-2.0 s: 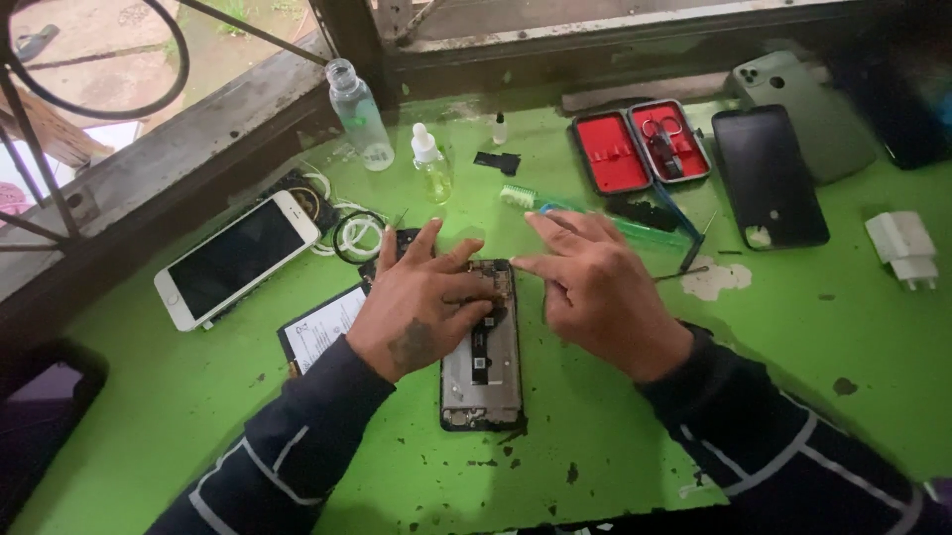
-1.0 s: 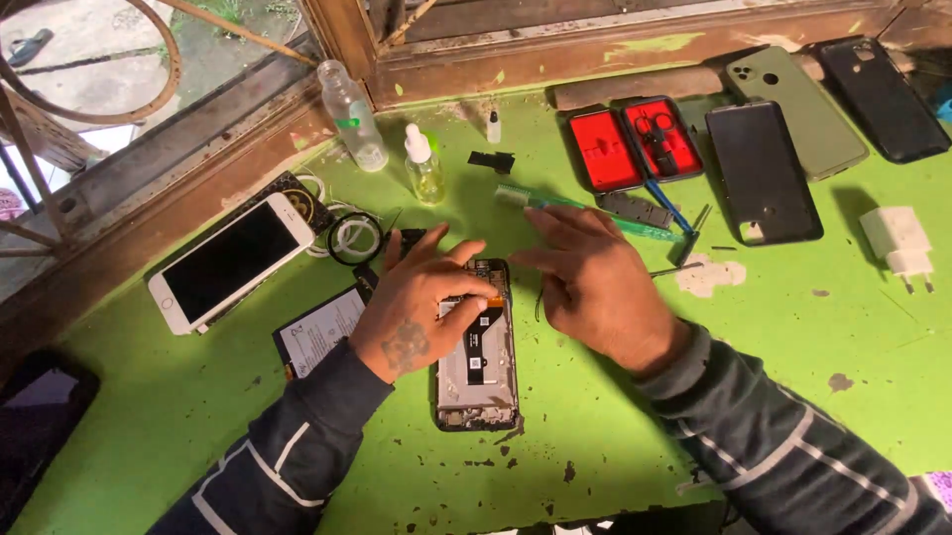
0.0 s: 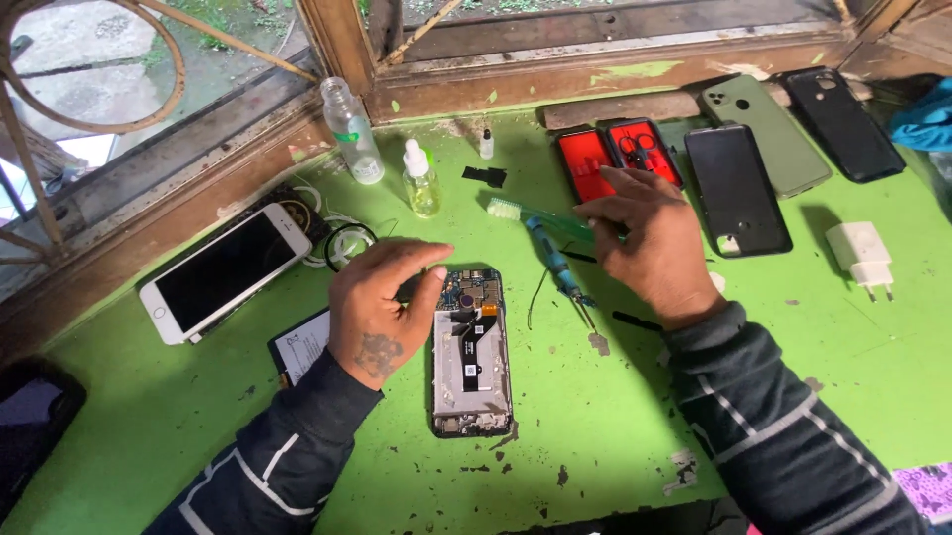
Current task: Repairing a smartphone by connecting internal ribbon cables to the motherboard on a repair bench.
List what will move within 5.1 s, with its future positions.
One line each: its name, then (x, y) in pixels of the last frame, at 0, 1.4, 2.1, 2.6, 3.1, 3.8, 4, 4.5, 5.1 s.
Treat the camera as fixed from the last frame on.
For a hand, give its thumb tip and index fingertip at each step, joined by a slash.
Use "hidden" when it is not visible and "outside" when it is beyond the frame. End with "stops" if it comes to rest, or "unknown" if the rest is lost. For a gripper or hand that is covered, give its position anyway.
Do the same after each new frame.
thin black antenna cable: (534, 296) hidden hidden hidden hidden (527, 259) (531, 258) (518, 256) (499, 255)
blue-handled screwdriver: (559, 269) (611, 215) (592, 236) (591, 235) (581, 251) (581, 239) (585, 238) (585, 240) (587, 259)
left hand: (438, 262)/(452, 242) (544, 267)/(533, 257) (525, 249)/(531, 245) (532, 264)/(528, 256) (523, 268)/(525, 260) (498, 254)/(496, 240) (501, 272)/(500, 262) (494, 269)/(488, 261) (486, 277)/(479, 275)
right hand: (594, 221)/(577, 212) (625, 240)/(633, 228) (596, 262)/(603, 247) (594, 260)/(604, 249) (581, 269)/(592, 240) (590, 259)/(598, 242) (593, 257)/(603, 242) (591, 258)/(599, 244) (569, 249)/(571, 234)

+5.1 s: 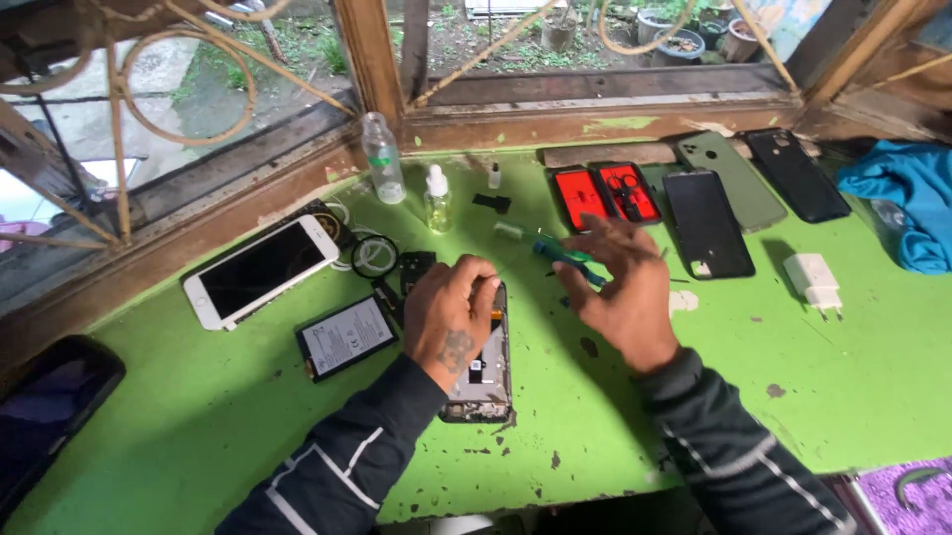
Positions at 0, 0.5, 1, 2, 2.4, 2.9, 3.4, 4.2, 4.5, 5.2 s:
blue-handled screwdriver: (580, 269) (544, 244) stops
right hand: (565, 264)/(567, 251) (488, 253)/(482, 276) (543, 229)/(529, 243) (491, 269)/(488, 274) (494, 267)/(495, 276) (496, 266)/(497, 275) (510, 257)/(509, 268) (510, 261)/(510, 277) (508, 260)/(510, 276) (504, 267)/(513, 289)

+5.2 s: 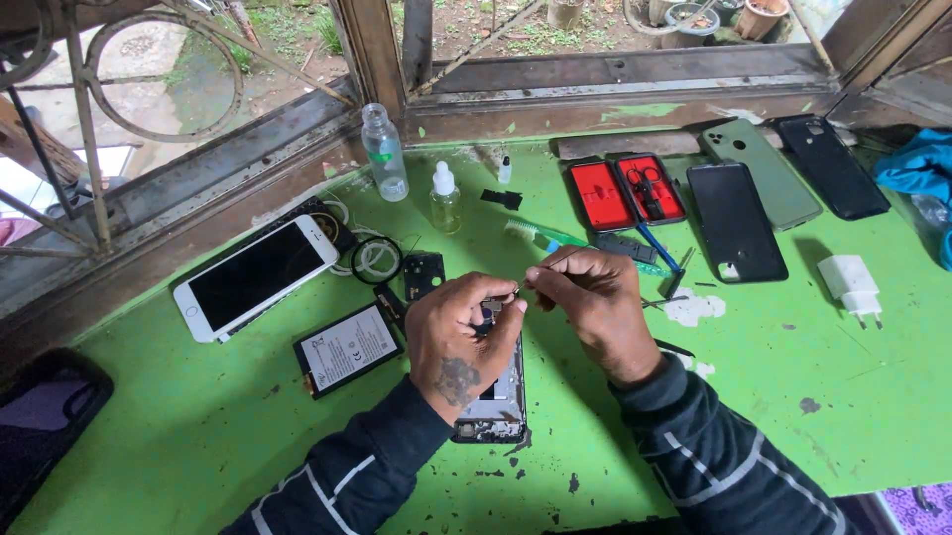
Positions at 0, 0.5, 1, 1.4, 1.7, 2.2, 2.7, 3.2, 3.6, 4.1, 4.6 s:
thin black antenna cable: (528, 281) (529, 281) (532, 269) (537, 264) (542, 263) (565, 296) (555, 369) (557, 368) (538, 384) (524, 295) (518, 282)
left hand: (520, 299)/(513, 287) (518, 298)/(512, 290) (505, 286)/(508, 291) (508, 282)/(511, 291) (510, 283)/(511, 287) (497, 272)/(501, 277) (503, 388)/(509, 381) (501, 460)/(498, 421) (498, 460)/(495, 416) (484, 442)/(479, 416) (485, 440)/(480, 413)
right hand: (525, 272)/(535, 297) (525, 273)/(539, 301) (514, 283)/(519, 287) (520, 282)/(519, 282) (526, 280)/(526, 279) (536, 327)/(535, 329) (530, 405)/(533, 409) (525, 406)/(529, 402) (524, 388)/(527, 391) (550, 286)/(536, 297) (515, 269)/(553, 286)

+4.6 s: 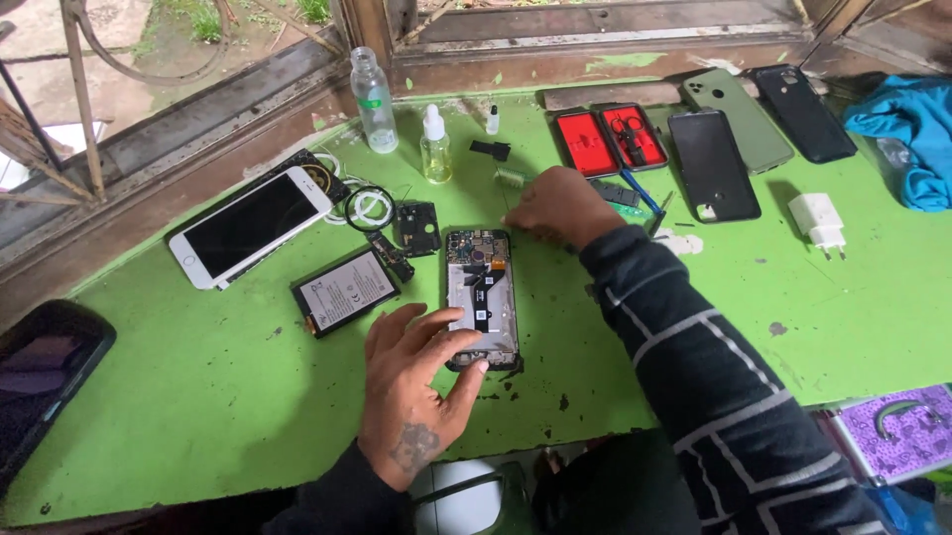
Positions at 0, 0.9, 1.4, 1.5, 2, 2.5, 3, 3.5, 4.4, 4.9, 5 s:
thin black antenna cable: (507, 227) (506, 235) (496, 232) (495, 231) (495, 208) stops
small blue circuit board: (580, 251) (580, 251) (580, 251) (580, 251) (586, 250) (574, 257) (558, 257) (550, 213) (528, 240) (525, 223) (527, 223)
left hand: (481, 362)/(476, 339) (502, 232)/(511, 215) (506, 224)/(495, 217) (505, 221)/(493, 222) (514, 228)/(511, 223) (537, 250)/(536, 238) (547, 271)/(547, 259) (538, 228)/(536, 230) (515, 226)/(515, 234) (507, 209)/(512, 212) (512, 211)/(515, 215)
right hand: (504, 218)/(541, 230) (591, 220)/(583, 208) (593, 213)/(585, 193) (599, 210)/(589, 192) (584, 260)/(586, 246) (582, 262)/(580, 253) (567, 260)/(566, 257) (589, 234)/(583, 240) (537, 233)/(533, 243) stops

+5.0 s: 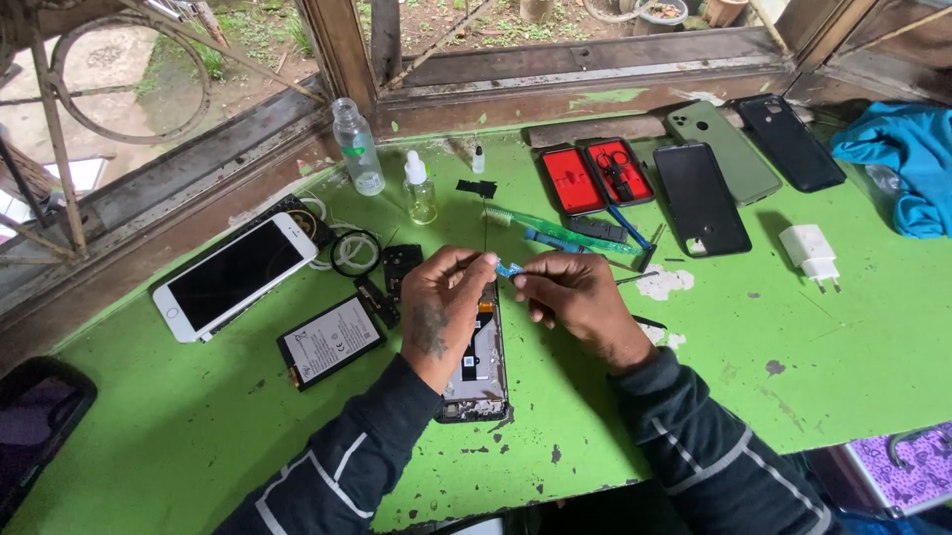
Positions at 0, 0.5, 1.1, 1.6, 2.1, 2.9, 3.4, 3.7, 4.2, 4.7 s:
opened smartphone chassis: (473, 348) (473, 348) (473, 348) (473, 348) (473, 348) (473, 348) (473, 348) (461, 311) stops
small blue circuit board: (507, 270) (518, 296) (486, 426) (483, 421) (484, 410) (485, 407) (489, 395) (493, 359) stops
left hand: (491, 258)/(495, 262) (507, 284)/(501, 258) (476, 448)/(472, 418) (462, 432)/(463, 434) (456, 428)/(463, 413) (461, 426)/(466, 418) (469, 406)/(470, 406) (475, 372)/(474, 375) stops
right hand: (521, 281)/(514, 282) (532, 299)/(526, 303) (501, 432)/(504, 439) (500, 429)/(508, 436) (528, 396)/(517, 389) (518, 398)/(509, 386) (522, 391)/(509, 380) (533, 347)/(517, 334) (521, 346)/(508, 337) (514, 361)/(511, 353)

